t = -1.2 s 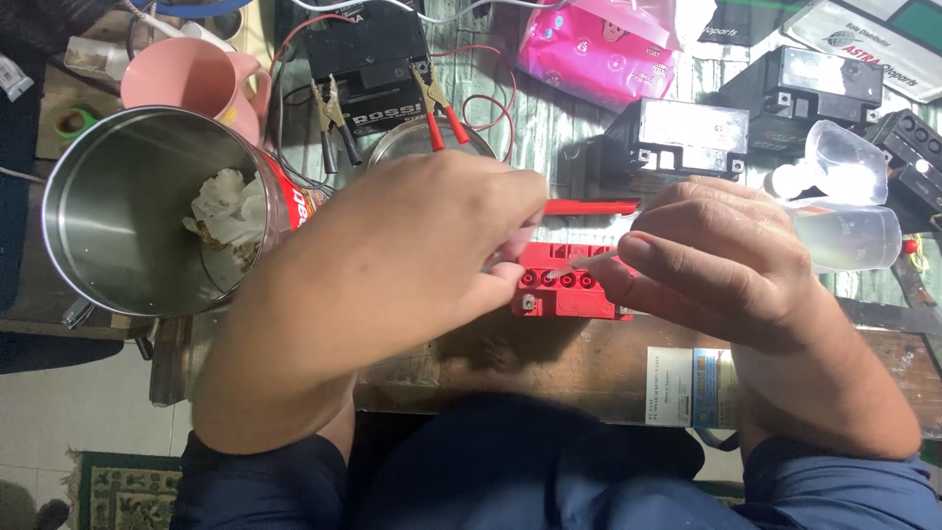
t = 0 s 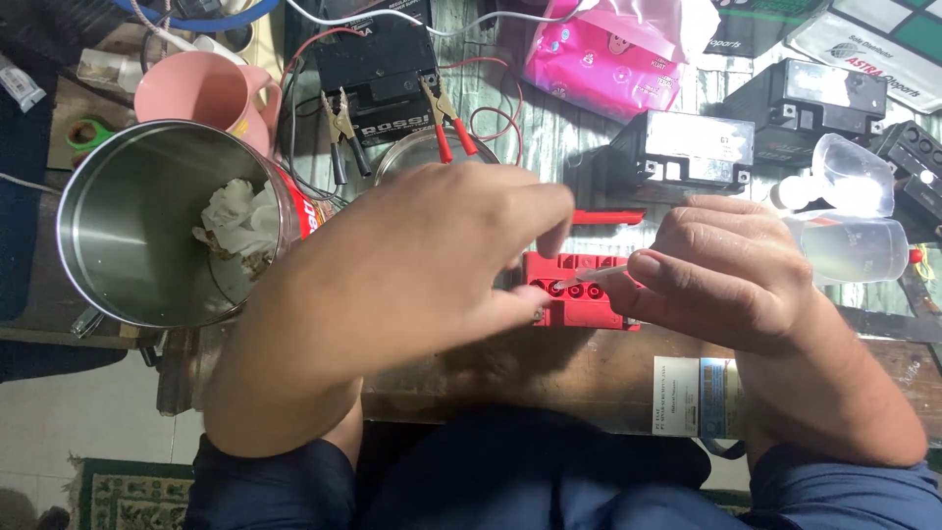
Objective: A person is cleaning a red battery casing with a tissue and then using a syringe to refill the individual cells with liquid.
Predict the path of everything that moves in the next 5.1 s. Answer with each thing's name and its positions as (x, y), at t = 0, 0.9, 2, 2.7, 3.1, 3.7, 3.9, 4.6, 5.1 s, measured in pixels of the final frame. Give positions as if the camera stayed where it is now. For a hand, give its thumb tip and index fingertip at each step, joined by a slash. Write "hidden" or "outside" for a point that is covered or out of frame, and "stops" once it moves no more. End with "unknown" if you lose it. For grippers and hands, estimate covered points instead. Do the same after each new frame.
clear plastic syringe: (606, 274) (605, 271) (595, 274) (593, 274) (591, 274) (587, 275) stops
left hand: (532, 286)/(519, 259) (575, 273)/(535, 276) (578, 276)/(532, 278) (575, 276)/(540, 276) (573, 277)/(539, 275) (580, 276)/(535, 278) (578, 274)/(536, 276) stops
right hand: (599, 276)/(639, 252) (600, 281)/(633, 254) (606, 282)/(618, 256) (608, 284)/(609, 256) (607, 284)/(607, 259) (606, 283)/(600, 265) (607, 291)/(598, 264) (604, 292)/(592, 271) (604, 292)/(591, 270)

